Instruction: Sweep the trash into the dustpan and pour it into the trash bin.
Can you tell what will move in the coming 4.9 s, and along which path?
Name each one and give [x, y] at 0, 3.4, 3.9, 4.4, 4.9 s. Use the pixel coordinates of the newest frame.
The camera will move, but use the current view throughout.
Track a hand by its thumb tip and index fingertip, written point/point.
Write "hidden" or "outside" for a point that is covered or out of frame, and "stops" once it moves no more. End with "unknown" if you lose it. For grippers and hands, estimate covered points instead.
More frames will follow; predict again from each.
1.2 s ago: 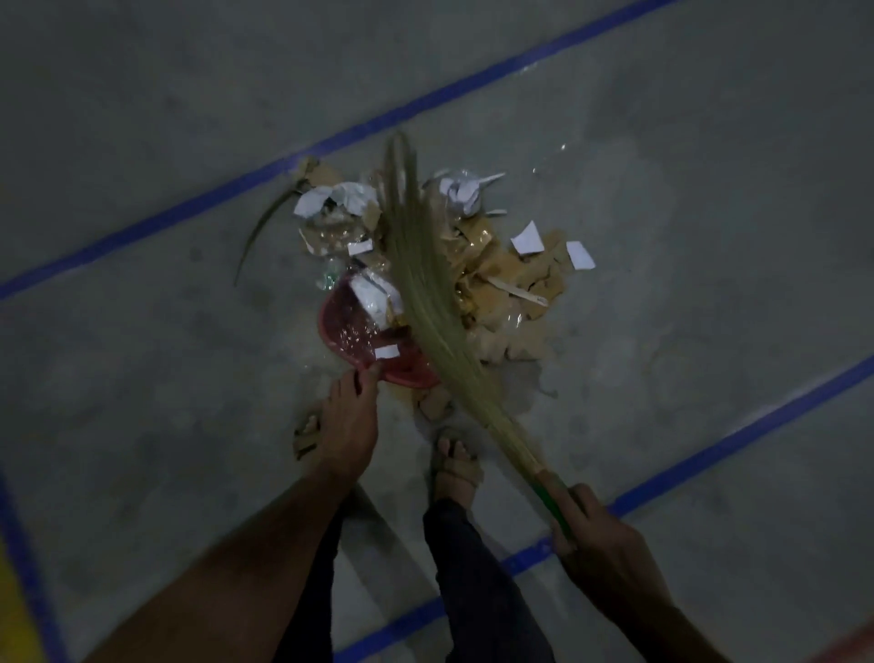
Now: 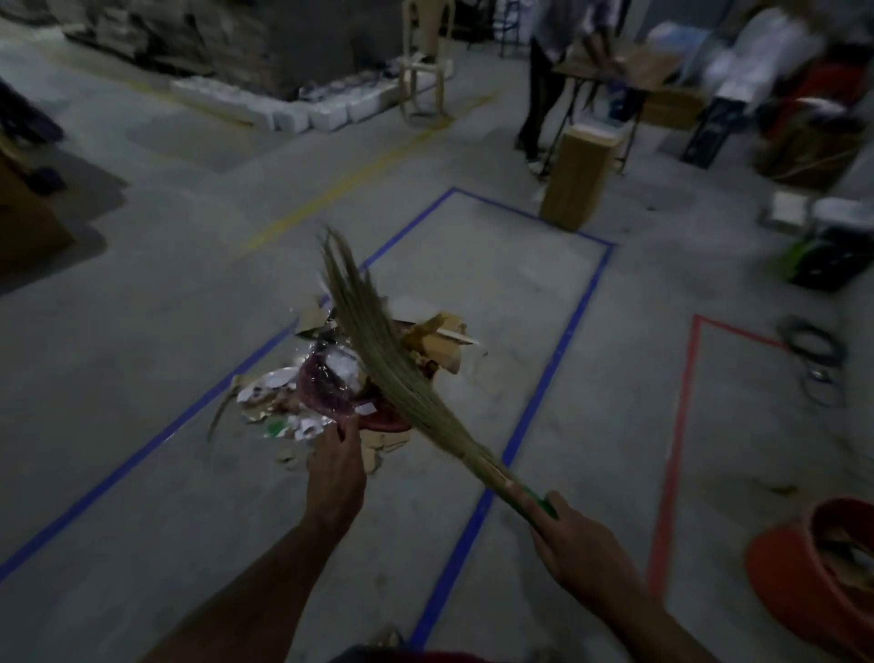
grass broom with green handle: [423, 403] outside outside outside outside
red plastic dustpan: [358, 383] outside stops
left hand: [347, 460]/[353, 430] [863, 568]/outside [869, 555]/[873, 553] [866, 566]/outside [858, 567]/outside
right hand: [535, 550]/[514, 482] outside outside outside outside

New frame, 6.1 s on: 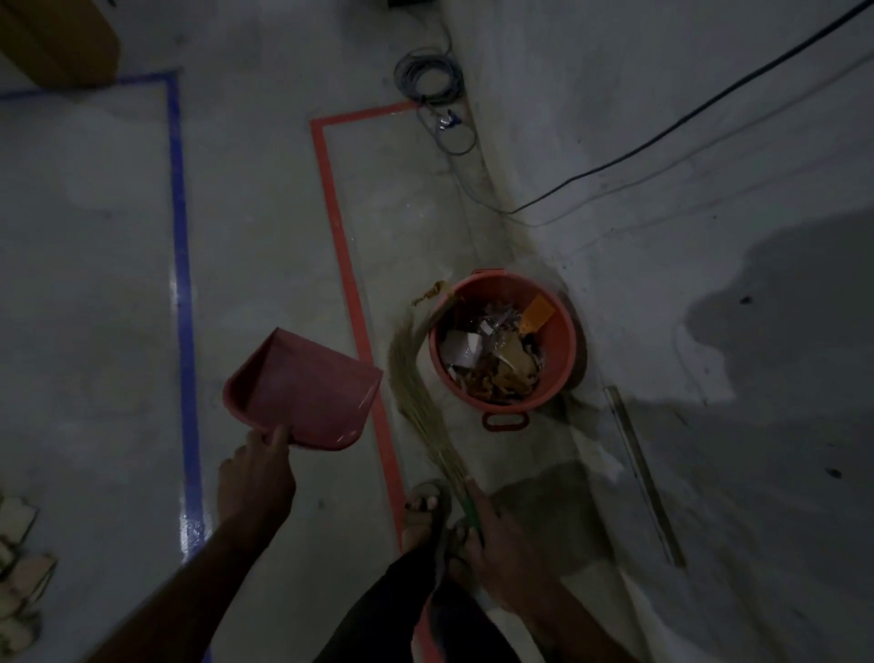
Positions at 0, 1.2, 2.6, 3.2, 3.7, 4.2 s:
grass broom with green handle: [434, 435] [421, 401] [634, 369] [595, 365] [485, 336] [408, 240]
red plastic dustpan: [303, 391] [294, 318] [385, 300] [398, 303] [379, 238] [347, 147]
left hand: [269, 474]/[280, 449] [230, 372]/[246, 353] [322, 365]/[340, 343] [348, 371]/[359, 349] [307, 298]/[329, 275] [274, 163]/[300, 157]
right hand: [465, 527]/[467, 471] [371, 481]/[412, 458] [644, 427]/[646, 431] [627, 427]/[633, 417] [472, 375]/[497, 341] [382, 236]/[418, 249]

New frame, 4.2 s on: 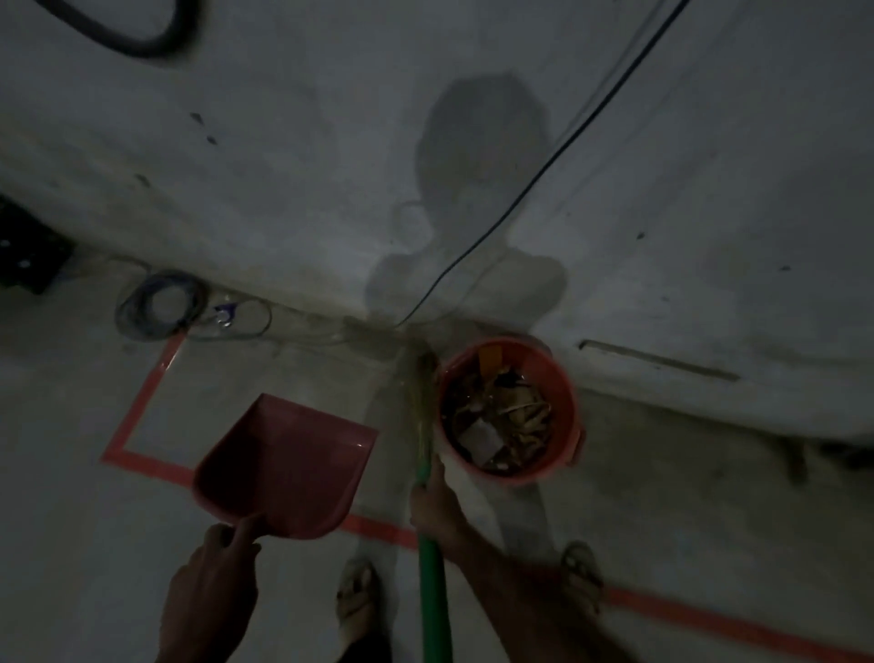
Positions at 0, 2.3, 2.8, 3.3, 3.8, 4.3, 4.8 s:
grass broom with green handle: [425, 458] [560, 454] [685, 508] outside outside hidden hidden
red plastic dustpan: [287, 468] [480, 528] [587, 610] outside outside hidden hidden
left hand: [253, 574]/[267, 535] [492, 645]/[486, 603] outside outside outside unknown
right hand: [411, 485]/[434, 452] [605, 492]/[588, 471] [807, 586]/[767, 542] outside outside unknown

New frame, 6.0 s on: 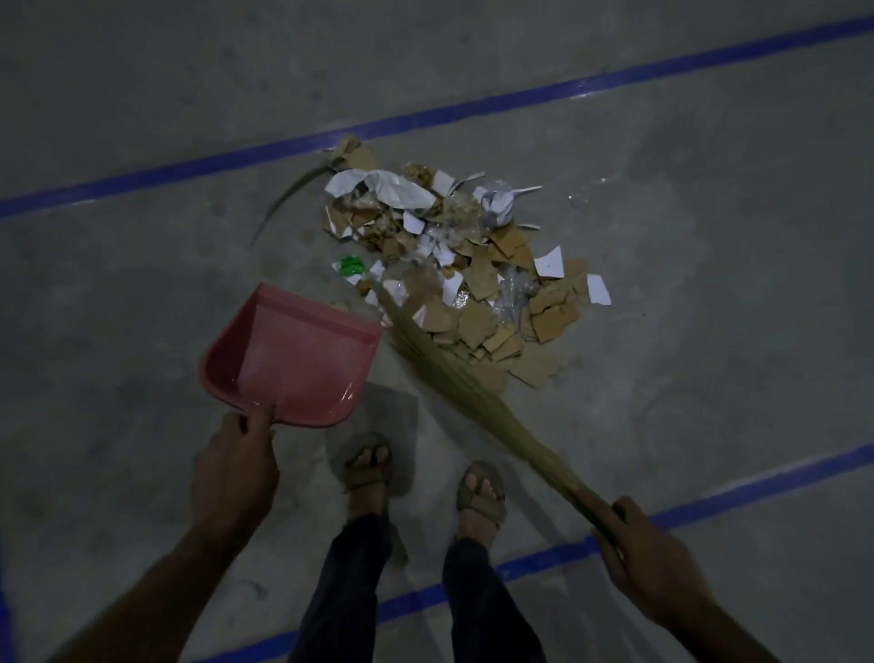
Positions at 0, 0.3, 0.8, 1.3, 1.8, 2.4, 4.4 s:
grass broom with green handle: [498, 420] [507, 367] [526, 344] [500, 370] [499, 402] [625, 487] hidden
red plastic dustpan: [294, 358] [322, 356] [401, 339] [439, 341] [430, 339] [443, 359] hidden
pile of cardboard and paper scraps: [457, 267] [457, 267] [456, 275] [464, 280] [465, 277] [482, 268] [482, 268]
left hand: [264, 440]/[267, 416] [274, 415]/[287, 399] [359, 371]/[367, 360] [415, 380]/[419, 364] [418, 389]/[420, 369] [405, 500]/[414, 432] unknown
right hand: [594, 539]/[580, 482] [562, 499]/[560, 443] [596, 419]/[576, 386] [570, 466]/[554, 427] [568, 557]/[560, 499] outside unknown

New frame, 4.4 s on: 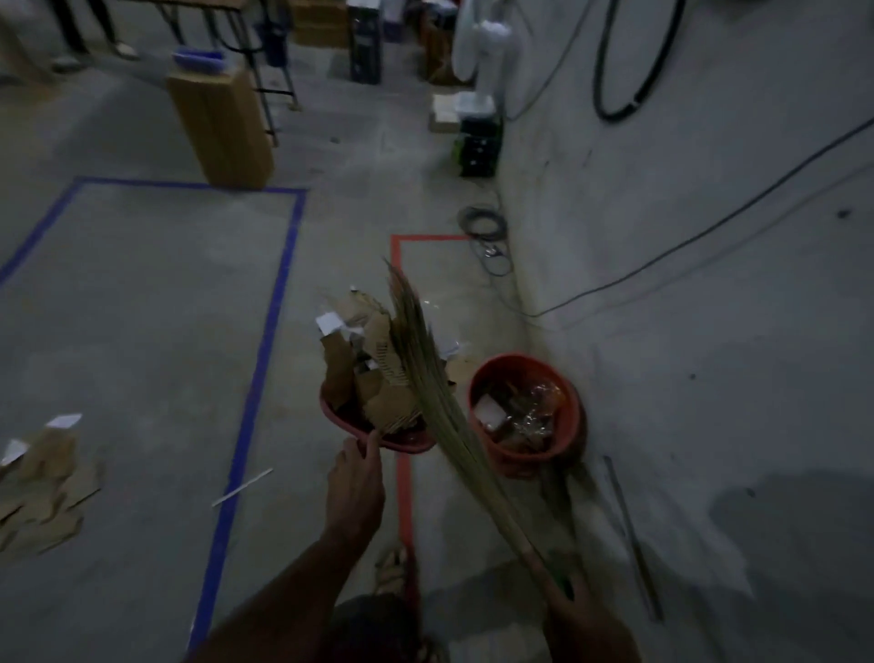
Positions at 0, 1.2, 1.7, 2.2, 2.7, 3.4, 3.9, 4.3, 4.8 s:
grass broom with green handle: hidden hidden [587, 418] [568, 437] [566, 436] [361, 479] [105, 519] outside outside
red plastic dustpan: hidden hidden [512, 397] [496, 404] [471, 411] [203, 539] outside outside outside

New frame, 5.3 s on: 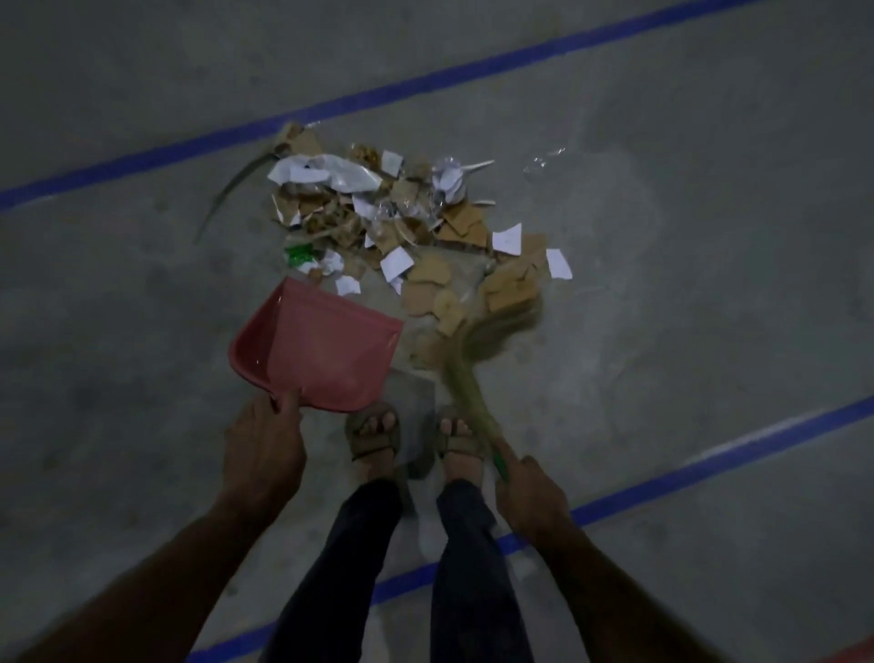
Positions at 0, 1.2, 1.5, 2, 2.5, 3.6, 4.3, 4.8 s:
grass broom with green handle: [471, 396] [435, 372] [317, 390] [396, 341] [260, 253] [435, 262] [452, 229] [430, 282]
red plastic dustpan: [317, 347] [244, 374] [172, 412] [205, 364] [152, 331] [301, 288] [337, 253] [360, 259]
pile of cardboard and paper scraps: [410, 239] [371, 224] [355, 226] [345, 217] [327, 190] [397, 172] [403, 217] [413, 209]
left hand: [282, 437]/[288, 404] [237, 465]/[234, 430] [172, 509]/[167, 481] [197, 456]/[193, 424] [155, 425]/[147, 394] [269, 353]/[275, 331] [300, 280]/[311, 275] [333, 297]/[339, 285]
right hand: [502, 473]/[499, 436] [526, 455]/[504, 407] [397, 448]/[374, 413] [437, 423]/[437, 381] [326, 327]/[312, 284] [518, 373]/[501, 316] [519, 284]/[495, 256] [497, 361]/[482, 322]

